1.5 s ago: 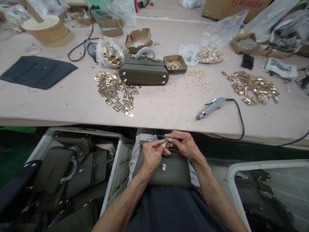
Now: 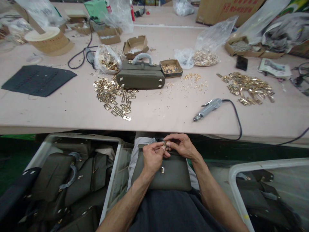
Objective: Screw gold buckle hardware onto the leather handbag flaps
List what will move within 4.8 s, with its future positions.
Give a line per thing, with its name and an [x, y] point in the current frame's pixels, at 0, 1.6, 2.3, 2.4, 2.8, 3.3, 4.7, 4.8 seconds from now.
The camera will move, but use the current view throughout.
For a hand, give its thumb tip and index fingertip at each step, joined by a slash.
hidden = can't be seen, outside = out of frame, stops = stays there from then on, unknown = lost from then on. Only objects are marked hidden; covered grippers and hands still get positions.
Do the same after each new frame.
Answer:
grey electric screwdriver: [208, 109] [211, 108] [202, 102] [200, 101] [198, 101] [198, 102] stops
right hand: [168, 144]/[165, 141] [206, 105]/[214, 105] [201, 91]/[202, 95] [199, 91]/[200, 95] [197, 91]/[198, 95] [198, 92]/[199, 96] [199, 94]/[200, 98] [200, 93]/[200, 98]

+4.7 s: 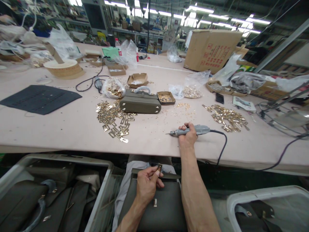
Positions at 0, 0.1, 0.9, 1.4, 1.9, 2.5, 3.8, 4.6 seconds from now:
grey electric screwdriver: [191, 131] [191, 130] [190, 154] [184, 156] [178, 157] [199, 131] [190, 132] [190, 132]
olive leather handbag: [154, 202] [154, 202] [156, 199] [155, 201] [154, 203] [154, 204] [153, 195] [153, 197]
right hand: [190, 122]/[190, 125] [190, 121]/[191, 125] [181, 146]/[182, 148] [171, 150]/[173, 150] [162, 155]/[165, 156] [195, 122]/[198, 123] [190, 124]/[191, 127] [189, 125]/[192, 128]

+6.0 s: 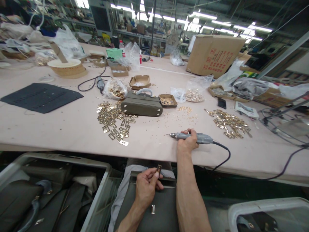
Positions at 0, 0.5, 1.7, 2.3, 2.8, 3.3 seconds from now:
grey electric screwdriver: [192, 137] [192, 137] [193, 137] [196, 164] [188, 171] [181, 178]
right hand: [192, 130]/[194, 133] [192, 130]/[194, 133] [194, 131]/[195, 133] [189, 156]/[192, 156] [177, 163]/[180, 163] [162, 173]/[164, 172]

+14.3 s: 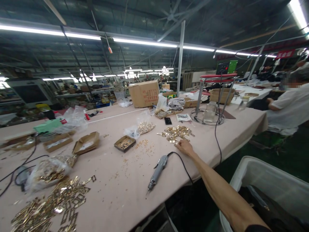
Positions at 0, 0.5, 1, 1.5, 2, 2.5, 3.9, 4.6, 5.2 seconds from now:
gold buckle plate: hidden [183, 143] [183, 149] [171, 174] [147, 213] [145, 225] outside outside outside
right hand: [178, 145]/[179, 147] [183, 145]/[183, 142] [184, 149]/[183, 146] [172, 174]/[175, 170] [147, 212]/[148, 207] [142, 218]/[144, 219] outside/[151, 227] outside outside

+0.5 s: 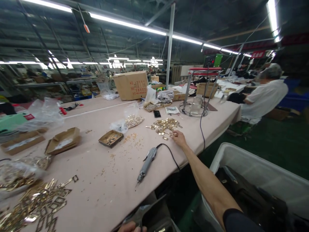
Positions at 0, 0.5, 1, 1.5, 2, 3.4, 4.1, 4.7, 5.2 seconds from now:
gold buckle plate: [171, 135] [171, 141] [160, 165] [136, 207] [134, 218] [136, 231] outside stops
right hand: [172, 137]/[172, 134] [172, 140]/[172, 138] [161, 165]/[164, 161] [136, 206]/[137, 201] [131, 212]/[133, 213] outside/[141, 219] outside/[145, 225] outside/[145, 226] outside/[145, 229]

